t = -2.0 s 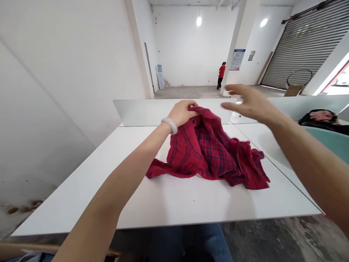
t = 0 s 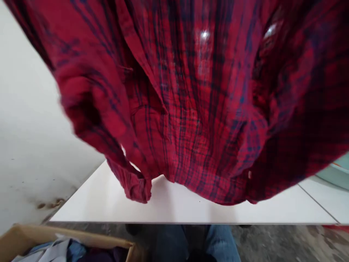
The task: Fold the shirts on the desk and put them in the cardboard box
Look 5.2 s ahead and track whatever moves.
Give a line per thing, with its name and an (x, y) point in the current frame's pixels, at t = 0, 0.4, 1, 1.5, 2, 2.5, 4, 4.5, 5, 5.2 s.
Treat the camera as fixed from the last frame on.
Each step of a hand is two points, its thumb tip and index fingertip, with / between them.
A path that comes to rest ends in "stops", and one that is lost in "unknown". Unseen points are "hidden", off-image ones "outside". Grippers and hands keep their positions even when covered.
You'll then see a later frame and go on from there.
red plaid shirt: hidden hidden (181, 99) (177, 86) (180, 104) (177, 106) (172, 109) (174, 107) (171, 106) (175, 102)

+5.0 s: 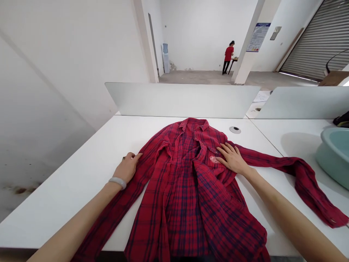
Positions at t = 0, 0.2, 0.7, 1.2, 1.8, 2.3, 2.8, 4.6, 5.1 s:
red plaid shirt: (188, 178) (194, 175) (195, 173) (193, 176) (187, 176) (185, 179) (191, 179) (191, 170) (193, 169)
left hand: (136, 160)/(141, 155) (129, 146)/(134, 144) (135, 138)/(141, 132) (145, 180)/(161, 177) (109, 195)/(126, 200) (151, 237)/(154, 218) (161, 231)/(156, 215) unknown
right hand: (217, 157)/(216, 147) (223, 150)/(221, 142) (221, 144)/(219, 136) (230, 197)/(224, 177) (241, 203)/(235, 189) (258, 195)/(250, 184) (296, 188)/(291, 175) (182, 125)/(184, 124) (190, 122)/(189, 122)

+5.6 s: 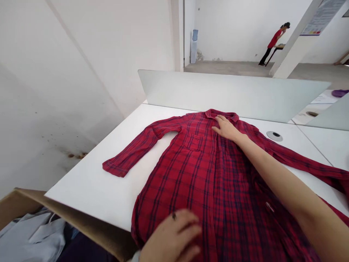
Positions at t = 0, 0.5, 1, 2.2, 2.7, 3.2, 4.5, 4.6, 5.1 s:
right hand: (213, 127)/(214, 119) (236, 229)/(232, 201) (231, 155)/(232, 146) (323, 206)/(321, 204) unknown

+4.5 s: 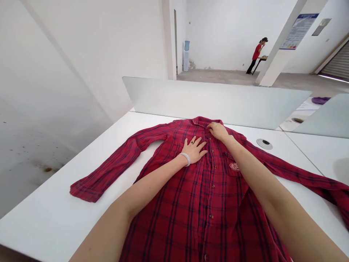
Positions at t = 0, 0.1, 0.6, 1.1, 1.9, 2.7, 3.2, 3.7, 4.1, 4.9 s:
red plaid shirt: (206, 182) (206, 181) (207, 179) (207, 182) (208, 182) (202, 179) (201, 182) (199, 202) (199, 194) (202, 190)
left hand: (208, 151)/(206, 143) (208, 151)/(206, 141) (209, 152)/(204, 142) (219, 162)/(215, 150) (225, 219)/(237, 214) unknown
right hand: (211, 129)/(207, 129) (210, 129)/(206, 129) (208, 127)/(207, 127) (215, 126)/(212, 126) (210, 125)/(208, 125) (206, 127)/(205, 128) (205, 127)/(205, 121) outside/(291, 250) outside outside

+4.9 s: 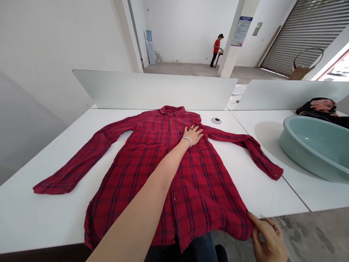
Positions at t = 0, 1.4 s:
left hand: (203, 134)/(203, 130) (179, 243)/(182, 250)
right hand: (254, 227)/(247, 215) (228, 229)/(224, 222)

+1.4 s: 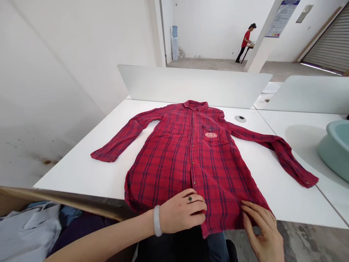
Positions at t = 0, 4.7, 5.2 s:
right hand: (245, 218)/(241, 210) (185, 109)/(184, 109) (208, 106)/(206, 101)

